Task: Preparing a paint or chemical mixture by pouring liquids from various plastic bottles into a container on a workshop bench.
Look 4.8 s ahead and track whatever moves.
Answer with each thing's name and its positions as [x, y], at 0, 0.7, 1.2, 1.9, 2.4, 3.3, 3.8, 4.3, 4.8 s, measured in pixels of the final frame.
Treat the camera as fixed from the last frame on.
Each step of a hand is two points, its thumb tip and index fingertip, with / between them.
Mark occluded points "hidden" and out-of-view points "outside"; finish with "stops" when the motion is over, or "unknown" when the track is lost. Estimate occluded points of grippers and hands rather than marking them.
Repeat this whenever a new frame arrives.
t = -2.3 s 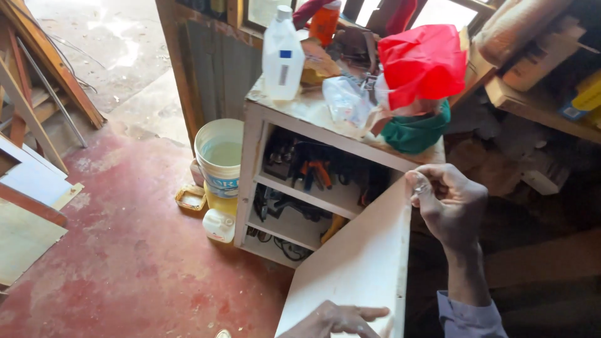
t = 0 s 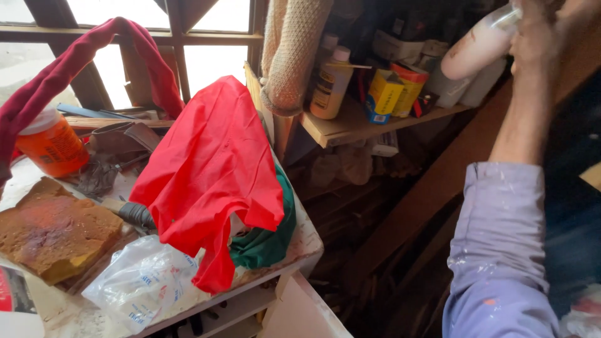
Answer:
clear bottle of white liquid: [481, 44] [328, 243] outside outside outside outside outside outside outside
dark bottle cap: hidden [473, 126] outside outside outside outside outside outside outside
right hand: outside/[520, 22] [361, 158]/[342, 172] outside outside outside outside outside outside outside

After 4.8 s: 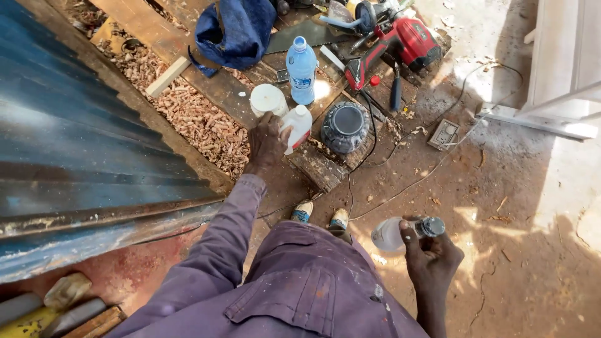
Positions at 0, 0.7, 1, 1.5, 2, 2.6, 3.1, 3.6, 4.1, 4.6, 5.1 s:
white plastic jug with red label: [296, 129] [262, 132] [266, 115] stops
clear bottle of white liquid: [395, 233] [417, 208] [391, 209] [356, 188] [325, 175] [312, 180] [320, 198] [331, 193] [301, 212] [294, 213] [277, 184]
dark bottle cap: [434, 226] [455, 196] [428, 197] [397, 174] [360, 158] [344, 170] [346, 188] hidden hidden hidden hidden
left hand: [290, 129]/[280, 121] [252, 131]/[242, 127] [256, 114]/[245, 109] [268, 121]/[247, 109] [329, 195]/[324, 166] [316, 198]/[310, 173] [319, 218]/[327, 188] [336, 205]/[330, 197] [341, 215]/[333, 211] [335, 219]/[349, 209] [345, 194]/[332, 191]
right hand: [406, 224]/[410, 219] [426, 197]/[431, 191] [401, 199]/[403, 194] [365, 176]/[369, 172] [375, 151]/[368, 144] [351, 145]/[365, 184] [359, 165]/[359, 195] [345, 156]/[351, 189] [331, 183]/[351, 206] [331, 183]/[348, 202] [338, 156]/[352, 187]

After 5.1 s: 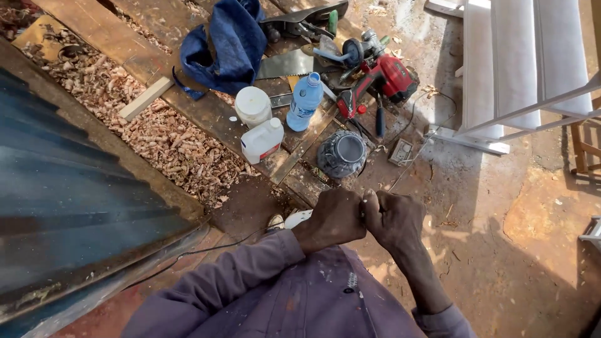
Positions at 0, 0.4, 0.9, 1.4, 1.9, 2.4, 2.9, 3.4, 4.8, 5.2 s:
clear bottle of white liquid: [302, 220] [298, 218] [316, 242] [332, 211] [332, 189] [398, 62] [381, 87] [370, 92] [382, 75] [437, 78]
dark bottle cap: hidden hidden hidden hidden [345, 172] [409, 46] [385, 73] [371, 77] [385, 62] [444, 62]
claw hammer with green handle: hidden hidden hidden hidden [398, 28] [382, 42] [330, 93] [341, 79] outside [480, 54]
left hand: [368, 225]/[353, 222] [367, 232]/[350, 222] [356, 234]/[350, 224] [348, 236]/[347, 197] [347, 196]/[337, 191] [409, 67]/[402, 58] [391, 88]/[375, 89] [378, 92]/[365, 94] [389, 69]/[378, 68] [450, 79]/[434, 92]
right hand: [374, 193]/[387, 221] [369, 192]/[370, 228] [360, 198]/[369, 225] [361, 183]/[372, 208] [387, 112]/[394, 104] [391, 45]/[388, 37] [378, 57]/[377, 54] [377, 43]/[384, 44] outside [449, 84]/[454, 92]

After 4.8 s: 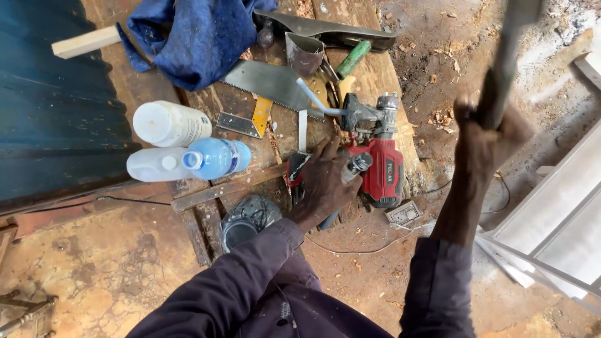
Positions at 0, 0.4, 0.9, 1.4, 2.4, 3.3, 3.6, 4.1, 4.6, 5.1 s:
clear bottle of white liquid: [347, 175] [337, 273] [165, 251] [144, 244] [155, 240] [159, 246] [136, 267] [132, 287] [143, 281] [87, 313]
dark bottle cap: [362, 161] [361, 260] [182, 240] [201, 236] [204, 231] [200, 226] [172, 246] [159, 262] [162, 276] [139, 319]
claw hammer with green handle: [502, 61] [451, 263] [260, 336] [166, 296] [189, 275] [197, 264] [210, 302] [272, 160] [251, 164] [251, 164]
left hand: [358, 174]/[350, 162] [347, 291]/[322, 284] [168, 260]/[152, 259] [180, 249]/[179, 242] [184, 246]/[185, 238] [188, 240]/[187, 238] [163, 266]/[151, 269] [158, 290]/[159, 272] [164, 289]/[157, 286] [142, 323]/[136, 315]
right hand: [464, 96]/[470, 124] [409, 249]/[404, 265] [249, 336]/outside [173, 299]/[170, 309] [188, 285]/[187, 302] [189, 276]/[190, 290] [200, 318]/[193, 328] [261, 163]/[270, 156] [265, 156]/[273, 155] [147, 304]/[159, 334]

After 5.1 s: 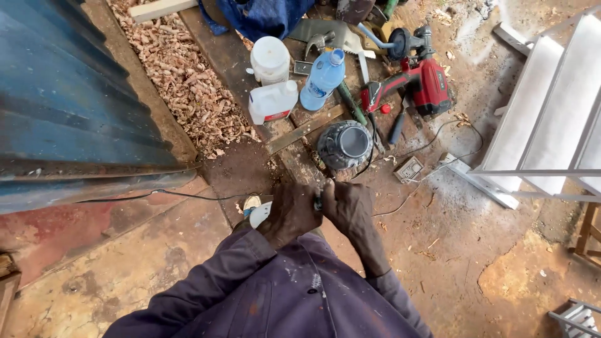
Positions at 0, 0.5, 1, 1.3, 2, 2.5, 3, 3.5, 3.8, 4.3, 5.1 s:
clear bottle of white liquid: [267, 213] [305, 240] [310, 240] [256, 217] [265, 255] [250, 217] [293, 244] [315, 240] [339, 233] [361, 229] [360, 217]
dark bottle cap: [319, 202] [316, 238] [318, 240] [310, 219] [297, 252] [295, 242] [301, 246] [330, 243] [358, 233] [380, 230] [386, 220]
left hand: [323, 204]/[309, 206] [320, 246]/[309, 244] [319, 253]/[314, 246] [314, 228]/[303, 225] [304, 263]/[306, 257] [298, 251]/[293, 241] [310, 257]/[298, 253] [321, 253]/[316, 250] [342, 254]/[338, 247] [366, 241]/[354, 235] [367, 231]/[354, 224]
right hand: [326, 183]/[340, 209] [324, 222]/[338, 243] [321, 231]/[338, 240] [318, 207]/[333, 230] [302, 248]/[324, 255] [309, 232]/[317, 255] [308, 243]/[325, 257] [330, 246]/[350, 252] [353, 245]/[363, 230] [383, 242]/[380, 226] [380, 228]/[381, 212]

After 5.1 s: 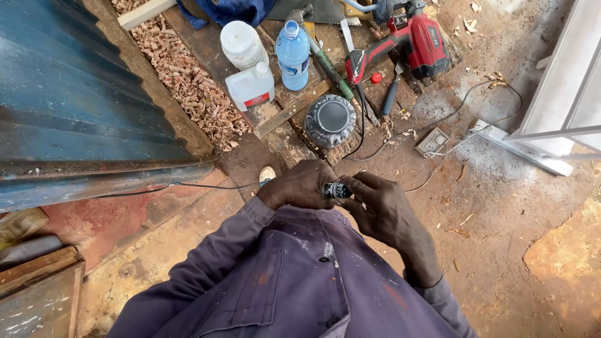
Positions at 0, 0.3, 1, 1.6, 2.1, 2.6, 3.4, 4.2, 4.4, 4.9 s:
clear bottle of white liquid: [326, 191] [324, 193] [320, 190] [312, 178] [312, 161] [307, 150] [294, 135] [295, 132] stops
dark bottle cap: [342, 191] [338, 194] [359, 186] hidden hidden hidden hidden hidden hidden hidden
left hand: [333, 205]/[321, 198] [332, 207]/[323, 199] [323, 204]/[314, 197] [337, 176]/[323, 183] [323, 195]/[311, 148] [313, 177]/[304, 145] [295, 163]/[277, 133] [292, 158]/[276, 133] stops
right hand: [335, 200]/[337, 183] [341, 199]/[330, 188] [353, 197]/[357, 182] [296, 196]/[311, 179] [292, 186]/[306, 169] [292, 188]/[314, 181] [337, 179]/[342, 174] [348, 178]/[352, 173] stops

